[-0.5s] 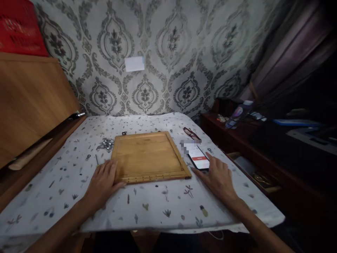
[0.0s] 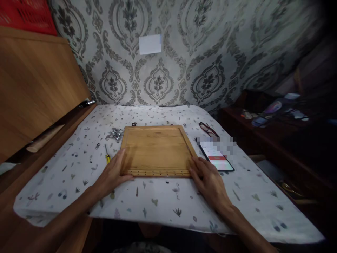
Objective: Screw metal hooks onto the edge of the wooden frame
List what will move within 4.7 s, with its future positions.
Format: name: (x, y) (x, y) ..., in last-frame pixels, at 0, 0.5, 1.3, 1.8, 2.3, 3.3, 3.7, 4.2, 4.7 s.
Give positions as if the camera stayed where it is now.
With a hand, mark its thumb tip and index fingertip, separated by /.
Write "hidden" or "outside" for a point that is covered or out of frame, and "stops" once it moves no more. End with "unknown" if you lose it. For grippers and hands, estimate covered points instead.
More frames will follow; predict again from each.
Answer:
silver metal hook: hidden hidden hidden hidden hidden (99, 135) (106, 133) hidden hidden
left hand: (131, 174)/(125, 148) (133, 175)/(126, 146) (112, 138)/(116, 137) (114, 139)/(117, 138) (102, 131)/(105, 131) (102, 133)/(100, 134) (108, 133)/(109, 133) (133, 157)/(138, 157) (128, 148)/(124, 147)
right hand: (191, 168)/(192, 158) (193, 167)/(194, 158) (151, 163)/(145, 161) (137, 167)/(132, 166) (138, 168)/(131, 167) (137, 167)/(129, 167) (134, 162)/(131, 162) (136, 148)/(134, 153) (190, 155)/(191, 158)

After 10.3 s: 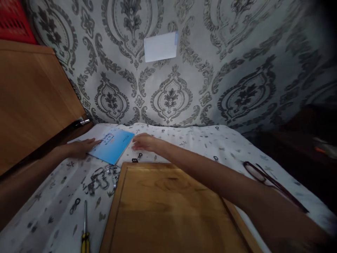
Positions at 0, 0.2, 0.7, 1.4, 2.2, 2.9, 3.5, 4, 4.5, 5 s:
silver metal hook: hidden hidden hidden hidden (205, 180) (207, 168) (231, 234) (243, 242) (243, 241) outside
blue and white book: (108, 144) (108, 139) (146, 126) (158, 137) stops
left hand: (83, 154)/(100, 141) (84, 148)/(96, 141) (130, 133)/(139, 129) (149, 147)/(152, 142) (137, 152)/(135, 152) (135, 160)/(136, 152) outside/(123, 227) outside/(132, 227) outside outside
right hand: (131, 136)/(132, 137) (123, 137)/(123, 138) (166, 118)/(164, 119) (176, 130)/(178, 129) (203, 184)/(200, 185) (201, 171)/(202, 170) (236, 248)/(223, 233) outside/(236, 249) outside/(234, 244) outside

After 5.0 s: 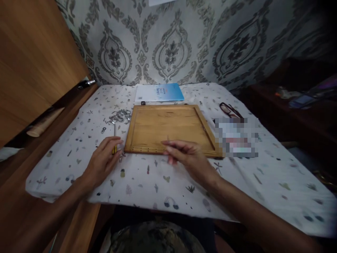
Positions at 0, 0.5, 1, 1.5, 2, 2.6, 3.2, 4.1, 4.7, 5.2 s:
yellow-handled screwdriver: (115, 138) (115, 138) (115, 138) (115, 138) (115, 138) (115, 138) (115, 138) (146, 124) (153, 132) (154, 133)
silver metal hook: (179, 141) (145, 152) (138, 152) (137, 152) (124, 155) (129, 154) (132, 151) (130, 152) (132, 150) (132, 149)
left hand: (122, 151)/(125, 144) (141, 152)/(140, 155) (140, 152)/(137, 157) (132, 156)/(135, 153) (123, 161)/(124, 163) (131, 159)/(128, 161) (132, 156)/(132, 159) (132, 158)/(131, 159) (133, 156)/(132, 159) (132, 155)/(132, 157)
right hand: (166, 147)/(162, 144) (136, 155)/(141, 143) (140, 158)/(144, 157) (132, 160)/(133, 162) (127, 170)/(124, 166) (140, 155)/(135, 151) (138, 150)/(134, 149) (138, 128)/(142, 127) (146, 135)/(148, 133) (147, 136)/(148, 134)

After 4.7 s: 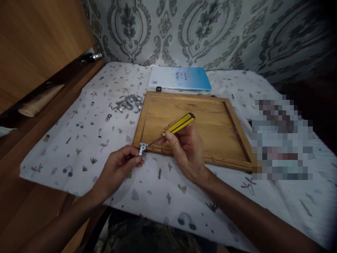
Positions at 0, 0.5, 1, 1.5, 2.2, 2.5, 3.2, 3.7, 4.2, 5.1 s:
yellow-handled screwdriver: (174, 129) (175, 130) (178, 130) (182, 129) (174, 133) (175, 134) (180, 126) (173, 131) (173, 131) (174, 134)
left hand: (143, 156)/(142, 159) (141, 154)/(141, 157) (145, 161)/(144, 166) (143, 155)/(143, 159) stops
right hand: (165, 132)/(169, 131) (166, 134)/(169, 131) (168, 135)/(172, 132) (170, 134)/(175, 131) (162, 138)/(166, 135) (162, 138)/(167, 135) (169, 130)/(173, 127) (161, 136)/(166, 134) stops

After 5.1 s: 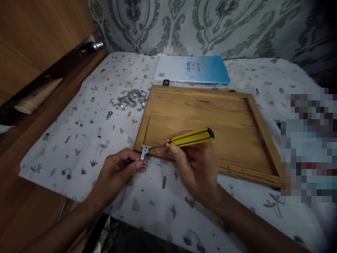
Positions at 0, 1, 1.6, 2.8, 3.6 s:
yellow-handled screwdriver: (183, 140) hidden (180, 140) (176, 142) (179, 142)
pile of metal hooks: (132, 99) (132, 99) (132, 99) (133, 99) (109, 99)
left hand: (146, 160)/(143, 164) (144, 161)/(145, 163) (145, 161)/(145, 163) (137, 115)/(142, 91) (120, 103)/(122, 99)

